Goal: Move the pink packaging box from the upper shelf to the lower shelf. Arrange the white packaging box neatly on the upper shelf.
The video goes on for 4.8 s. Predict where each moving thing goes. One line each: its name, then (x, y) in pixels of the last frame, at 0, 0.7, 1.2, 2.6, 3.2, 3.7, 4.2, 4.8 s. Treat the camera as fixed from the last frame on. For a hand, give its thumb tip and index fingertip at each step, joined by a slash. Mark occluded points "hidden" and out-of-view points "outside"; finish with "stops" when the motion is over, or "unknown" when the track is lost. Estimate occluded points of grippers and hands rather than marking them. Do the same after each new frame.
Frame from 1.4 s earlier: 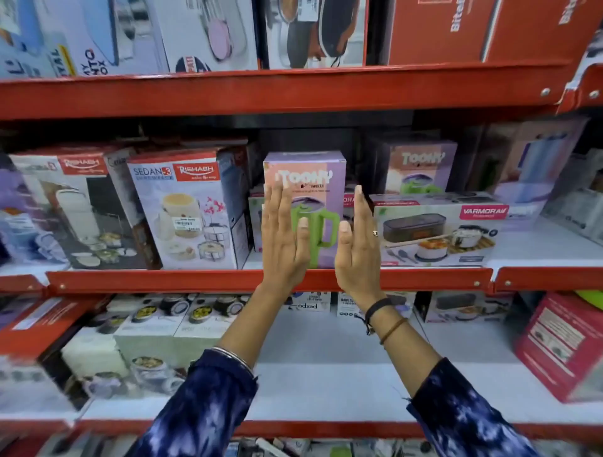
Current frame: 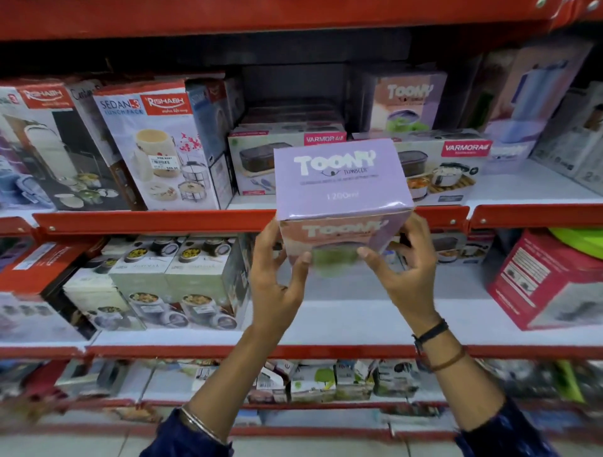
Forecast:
pink and purple Toony tumbler box: (341, 212) (343, 287) (335, 287) stops
white Varmora lunch box carton: (433, 168) (433, 168) (433, 168) (407, 157) (354, 187) (317, 157) (294, 168) (287, 174)
left hand: (306, 249)/(282, 222) (320, 305)/(310, 278) (319, 302)/(305, 278) (337, 167)/(328, 150) (280, 186)/(274, 176) (249, 173)/(234, 143) (260, 184)/(242, 152) (272, 198)/(261, 179)
right hand: (363, 244)/(387, 210) (353, 310)/(367, 282) (349, 305)/(359, 283) (461, 169)/(478, 150) (415, 195)/(427, 183) (373, 172)/(393, 153) (342, 179)/(358, 162) (348, 190)/(362, 178)

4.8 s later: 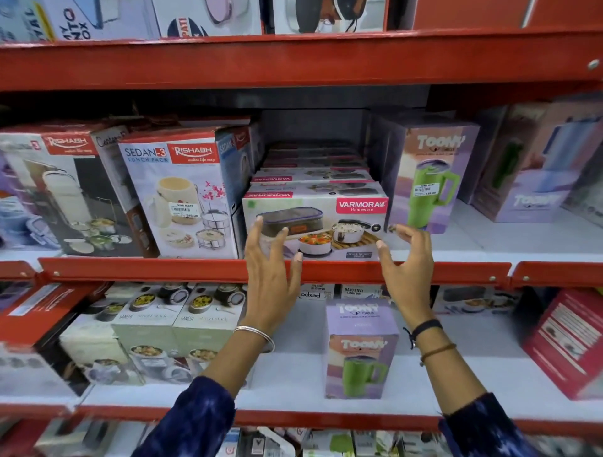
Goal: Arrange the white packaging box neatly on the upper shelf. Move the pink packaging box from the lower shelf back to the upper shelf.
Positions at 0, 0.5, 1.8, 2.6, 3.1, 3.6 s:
pink and purple Toony tumbler box: (359, 351) (359, 351) (404, 296) (488, 212) (476, 187) (452, 196)
left hand: (298, 251)/(287, 229) (338, 358)/(325, 330) (361, 305)/(342, 275) (440, 235)/(418, 198) (427, 213)/(419, 181) (411, 214)/(406, 187)
right hand: (380, 242)/(395, 230) (396, 355)/(403, 337) (454, 306)/(458, 278) (530, 236)/(541, 213) (506, 214)/(518, 196) (482, 214)/(490, 202)

